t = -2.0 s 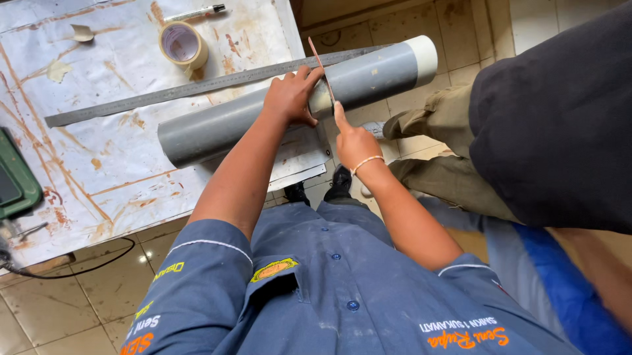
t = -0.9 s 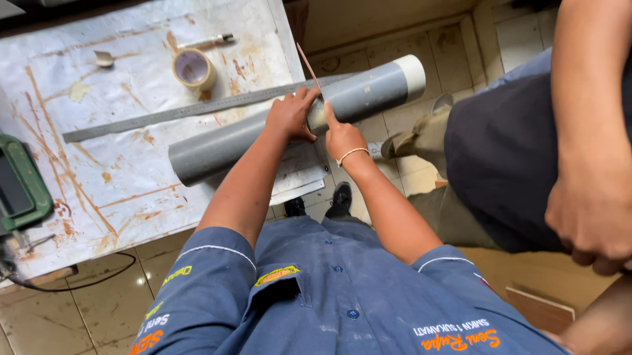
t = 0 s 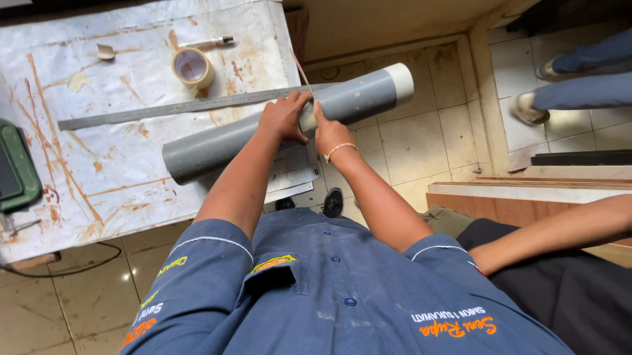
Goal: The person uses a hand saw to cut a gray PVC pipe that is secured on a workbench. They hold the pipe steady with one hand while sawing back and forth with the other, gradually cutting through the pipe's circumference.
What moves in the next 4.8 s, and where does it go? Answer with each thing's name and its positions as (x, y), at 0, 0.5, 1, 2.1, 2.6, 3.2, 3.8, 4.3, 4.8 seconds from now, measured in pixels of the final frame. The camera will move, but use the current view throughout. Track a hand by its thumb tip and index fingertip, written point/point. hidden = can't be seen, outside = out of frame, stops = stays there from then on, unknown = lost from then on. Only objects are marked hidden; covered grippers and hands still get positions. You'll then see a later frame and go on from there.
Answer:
thin orange hand saw: (309, 89) (312, 93) (318, 107) (312, 93) (312, 95) (313, 93) (320, 117) stops
right hand: (319, 128)/(316, 103) (324, 132)/(318, 108) (332, 149)/(326, 122) (321, 127)/(317, 104) (322, 137)/(318, 110) (325, 132)/(319, 105) (333, 156)/(325, 129) (327, 149)/(323, 126) (331, 158)/(324, 131)

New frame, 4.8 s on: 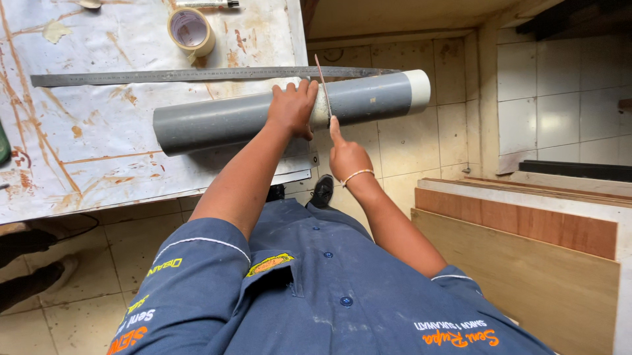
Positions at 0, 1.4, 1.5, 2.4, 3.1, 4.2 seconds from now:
thin orange hand saw: (328, 102) (330, 96) (331, 104) (331, 100) (327, 72) (331, 101)
right hand: (336, 149)/(332, 120) (335, 146)/(335, 114) (338, 156)/(336, 123) (339, 153)/(337, 121) (332, 120)/(332, 87) (342, 150)/(338, 117)

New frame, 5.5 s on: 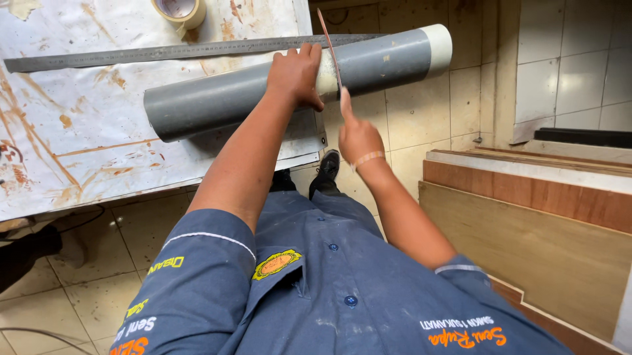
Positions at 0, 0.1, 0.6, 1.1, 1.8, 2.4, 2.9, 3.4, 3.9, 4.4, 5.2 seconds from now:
thin orange hand saw: (337, 70) (339, 74) (335, 63) (333, 52) (336, 68) (337, 72) (331, 51) (331, 51) (327, 42) (330, 46) (330, 50)
right hand: (347, 127)/(344, 90) (349, 132)/(345, 96) (345, 119)/(343, 83) (341, 105)/(340, 67) (346, 125)/(343, 87) (347, 128)/(343, 92) (342, 105)/(339, 68) (342, 102)/(339, 68) (340, 89)/(336, 57) (344, 94)/(338, 61) (343, 104)/(337, 68)

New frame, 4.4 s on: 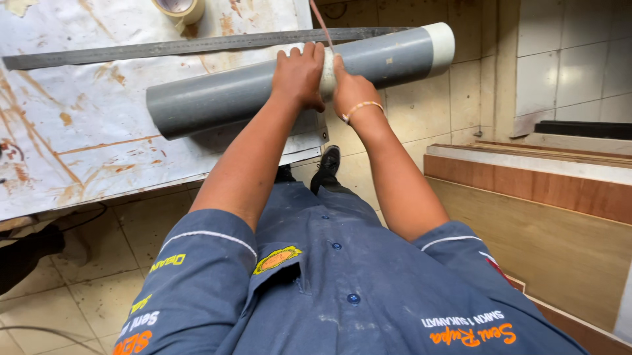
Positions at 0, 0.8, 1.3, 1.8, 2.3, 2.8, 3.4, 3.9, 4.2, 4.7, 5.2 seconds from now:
thin orange hand saw: (330, 41) (330, 46) (327, 40) (326, 38) (326, 38) (327, 41) (327, 46) (329, 46) (334, 64) (332, 67) (337, 74)
left hand: (318, 108)/(317, 52) (316, 110)/(318, 48) (317, 108)/(315, 53) (315, 106)/(315, 56) (314, 106)/(314, 54) (314, 106)/(314, 53) (324, 80)/(322, 58) (284, 67)/(271, 59) stops
right hand: (344, 90)/(337, 56) (343, 99)/(337, 64) (340, 89)/(334, 55) (341, 85)/(333, 50) (341, 84)/(332, 51) (339, 89)/(332, 52) (335, 93)/(331, 57) (336, 94)/(333, 63) (344, 117)/(339, 80) (349, 123)/(340, 87) (350, 129)/(343, 93)

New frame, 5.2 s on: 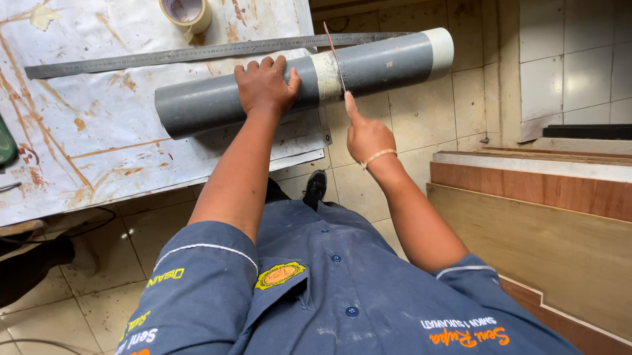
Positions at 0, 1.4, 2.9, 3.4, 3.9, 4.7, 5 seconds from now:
thin orange hand saw: (341, 76) (336, 63) (344, 76) (331, 52) (402, 27) (407, 58) (341, 63)
left hand: (292, 71)/(280, 67) (298, 73)/(283, 59) (308, 113)/(303, 61) (308, 112)/(303, 58) (308, 116)/(303, 62) (299, 117)/(300, 69) (300, 119)/(317, 67)
right hand: (354, 129)/(347, 94) (352, 113)/(341, 83) (358, 130)/(351, 97) (338, 74)/(325, 87) (405, 17)/(389, 21) (395, 84)/(383, 84) (355, 115)/(351, 81)

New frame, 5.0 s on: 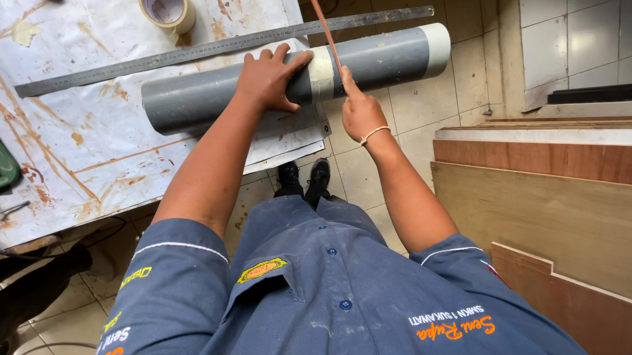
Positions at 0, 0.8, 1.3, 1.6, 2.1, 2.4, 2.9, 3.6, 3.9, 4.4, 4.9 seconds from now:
left hand: (296, 112)/(309, 56) (313, 107)/(330, 50) (313, 109)/(329, 53) (314, 109)/(327, 54) (316, 110)/(328, 52) (314, 109)/(329, 53) (313, 118)/(336, 61) (314, 114)/(326, 56) (317, 120)/(331, 62) (316, 116)/(328, 59) (316, 116)/(328, 56)
right hand: (352, 103)/(345, 67) (347, 99)/(340, 66) (346, 96)/(339, 64) (350, 105)/(342, 73) (349, 115)/(341, 81) (349, 110)/(342, 74) (351, 112)/(345, 79) (340, 93)/(334, 61) (344, 106)/(339, 74) (345, 101)/(338, 70) (342, 100)/(336, 69)

